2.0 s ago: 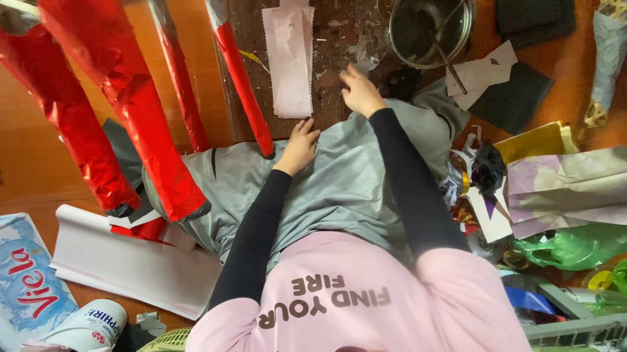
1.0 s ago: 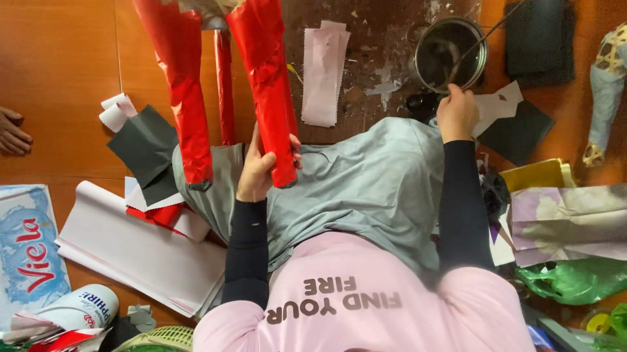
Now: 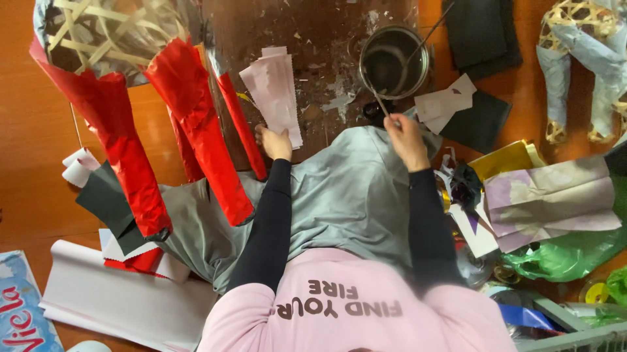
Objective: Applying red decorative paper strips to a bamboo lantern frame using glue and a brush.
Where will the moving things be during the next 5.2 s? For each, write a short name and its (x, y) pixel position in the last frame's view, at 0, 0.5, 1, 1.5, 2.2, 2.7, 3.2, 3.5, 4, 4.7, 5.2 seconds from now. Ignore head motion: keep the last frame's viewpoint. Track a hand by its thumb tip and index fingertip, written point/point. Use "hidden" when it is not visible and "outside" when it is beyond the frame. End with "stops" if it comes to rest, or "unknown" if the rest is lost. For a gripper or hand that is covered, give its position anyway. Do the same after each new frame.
wooden glue brush: (382, 106) (355, 104) (290, 123) (286, 125) (292, 120) (308, 139) (305, 147) (312, 168) (325, 138) (413, 86) (413, 86)
red paper strip with white back: (271, 103) (275, 117) (283, 132) (280, 135) (280, 135) (276, 132) (270, 123) (277, 121) (274, 119) (297, 123) (302, 131)
left hand: (286, 130)/(262, 126) (286, 144)/(279, 140) (294, 156)/(288, 152) (293, 156)/(294, 150) (292, 155)/(296, 150) (289, 151)/(294, 149) (276, 135)/(286, 129) (280, 127)/(288, 126) (274, 125)/(283, 121) (293, 126)/(304, 118) (298, 127)/(310, 122)
right hand: (386, 118)/(387, 118) (366, 143)/(354, 138) (308, 138)/(299, 125) (306, 143)/(299, 132) (311, 138)/(305, 127) (329, 156)/(321, 145) (327, 164)/(320, 157) (331, 187)/(326, 177) (342, 172)/(337, 153) (321, 150)/(298, 145) (329, 137)/(326, 135)

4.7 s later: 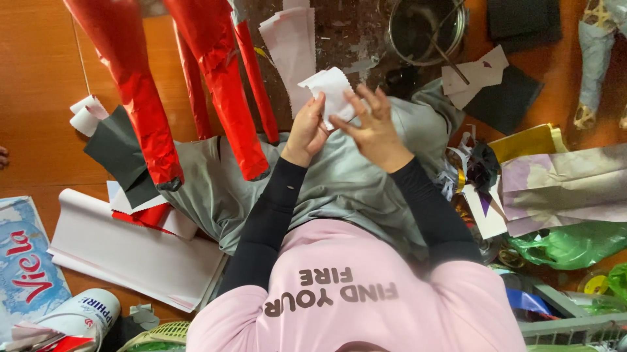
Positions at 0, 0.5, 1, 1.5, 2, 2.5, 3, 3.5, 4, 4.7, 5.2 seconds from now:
red paper strip with white back: (328, 90) (338, 97) (360, 95) (346, 104) (337, 101) (337, 102) (358, 112) (259, 136) (137, 25) (155, 1) outside
left hand: (319, 93)/(331, 86) (326, 95)/(338, 91) (324, 113)/(326, 86) (339, 111)/(337, 88) (330, 102)/(316, 78) (330, 103)/(319, 78) (340, 129)/(342, 112) (199, 153)/(190, 150) outside (46, 10)/outside (39, 0)/outside
right hand: (349, 123)/(326, 115) (361, 109)/(359, 107) (379, 98)/(380, 96) (358, 111)/(361, 100) (347, 131)/(348, 125) (348, 130)/(350, 128) (349, 119)/(355, 88) (261, 157)/(244, 127) (200, 12)/(203, 12) outside outside

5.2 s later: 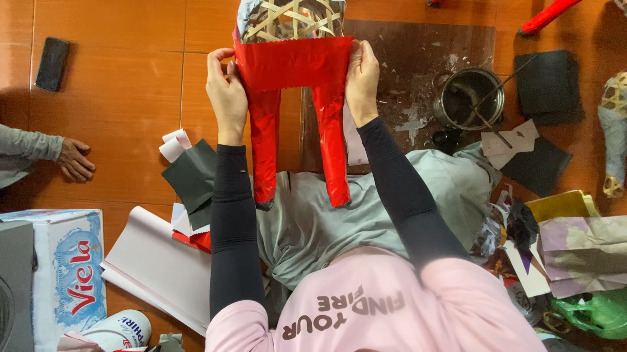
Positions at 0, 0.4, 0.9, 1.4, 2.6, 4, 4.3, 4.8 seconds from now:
wooden glue brush: (492, 128) (492, 128) (492, 128) (492, 128) (492, 128) (406, 148) (352, 139) (366, 131)
red paper strip with white back: (295, 64) (295, 62) (294, 65) (288, 67) (269, 78) stops
red paper strip with white back: hidden hidden hidden hidden (350, 120) (344, 131) (341, 137) (344, 139)
bamboo horse frame with red legs: (294, 72) (294, 72) (294, 72) (288, 75) (272, 92) stops
left hand: (231, 60)/(232, 52) (230, 59)/(221, 42) (242, 63)/(238, 52) (223, 53)/(247, 51) (336, 178)/(349, 179) (345, 169)/(349, 164) (345, 175)/(350, 169) (343, 176)/(352, 171)
right hand: (355, 42)/(346, 56) (355, 47)/(347, 61) (349, 50)/(341, 63) (349, 73)/(348, 42) (360, 162)/(357, 148) (428, 165)/(420, 162) (366, 147)/(363, 142) (383, 155)/(375, 141)

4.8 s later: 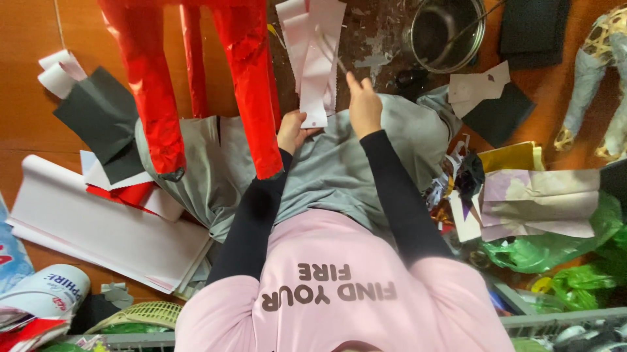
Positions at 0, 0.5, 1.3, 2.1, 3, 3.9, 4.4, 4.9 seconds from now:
wooden glue brush: (335, 57) (323, 72) (354, 59) (392, 79) (338, 133) (472, 75) stops
red paper strip with white back: (308, 66) (304, 66) (304, 63) (299, 62) (306, 62) (352, 81) (376, 102) (282, 42)
left hand: (306, 114)/(316, 107) (306, 116)/(313, 110) (305, 109)/(313, 104) (304, 108)/(311, 102) (306, 83)/(315, 76) (337, 84)/(354, 75) (366, 121)/(371, 113) (200, 90)/(188, 79)
right hand: (356, 95)/(347, 76) (348, 104)/(339, 84) (362, 88)/(361, 70) (402, 119)/(395, 99) (355, 162)/(351, 147) (377, 105)/(374, 84) (383, 118)/(390, 114) (363, 49)/(362, 42)

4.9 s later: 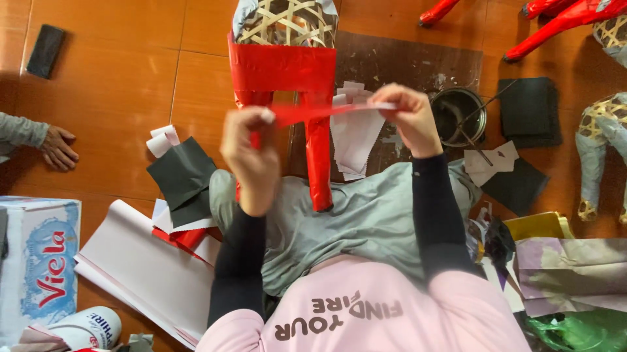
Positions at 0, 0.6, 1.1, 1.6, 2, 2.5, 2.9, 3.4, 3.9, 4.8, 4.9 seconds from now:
wooden glue brush: (475, 147) (475, 147) (475, 147) (475, 147) (475, 147) (475, 147) (475, 147) (475, 147) (474, 118) (461, 113) (457, 112)
red paper strip with white back: (321, 111) (283, 31) (289, 36) (288, 36) (283, 39) (279, 38) (272, 34) (272, 37) (263, 36) stops
red paper strip with white back: (361, 135) (361, 135) (361, 135) (361, 135) (361, 135) (361, 135) (361, 135) (361, 135) (361, 135) (372, 112) (373, 112)
bamboo horse frame with red legs: (284, 74) (284, 74) (284, 74) (284, 74) (284, 74) (279, 71) (272, 69) (272, 74) (253, 73) stops
left hand: (267, 125)/(263, 114) (225, 36)/(227, 9) (229, 36)/(231, 15) (229, 36)/(234, 21) (224, 42)/(233, 23) (223, 51)/(232, 37) (210, 45)/(232, 38) (214, 49)/(238, 48) (272, 174)/(278, 178) (341, 146)/(335, 142) (339, 147)/(334, 143)
right hand: (379, 112)/(378, 107) (348, 32)/(357, 10) (349, 50)/(365, 28) (343, 46)/(343, 29) (337, 51)/(336, 35) (331, 62)/(331, 39) (340, 61)/(343, 41) (333, 63)/(331, 36) (449, 145)/(466, 131) (457, 142)/(455, 137) (456, 145)/(451, 144)

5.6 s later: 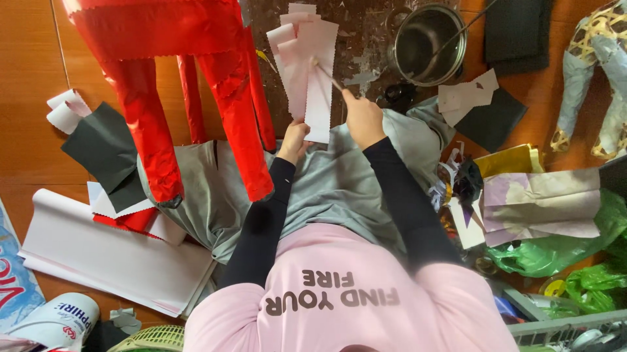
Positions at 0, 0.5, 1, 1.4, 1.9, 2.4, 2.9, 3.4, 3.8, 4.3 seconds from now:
wooden glue brush: (332, 81) (337, 62) (337, 75) (345, 101) (343, 142) (343, 150) (434, 75) (452, 82) stops
red paper strip with white back: (318, 82) (315, 77) (319, 76) (320, 75) (330, 66) (348, 69) (353, 69) (345, 62) (368, 58) (371, 166)
left hand: (309, 129)/(315, 115) (308, 128)/(316, 118) (310, 128)/(316, 119) (309, 129)/(316, 120) (313, 108)/(320, 99) (317, 107)/(324, 93) (316, 109)/(324, 96) (313, 110)/(316, 96) (300, 101)/(308, 101) (348, 127)/(344, 99)
right hand: (352, 106)/(343, 95) (355, 93)/(344, 78) (356, 107)/(345, 91) (364, 128)/(356, 114) (359, 174)/(355, 157) (364, 182)/(362, 168) (437, 109)/(443, 91) (342, 129)/(330, 119) (370, 90)/(369, 84) (368, 119)/(367, 116)

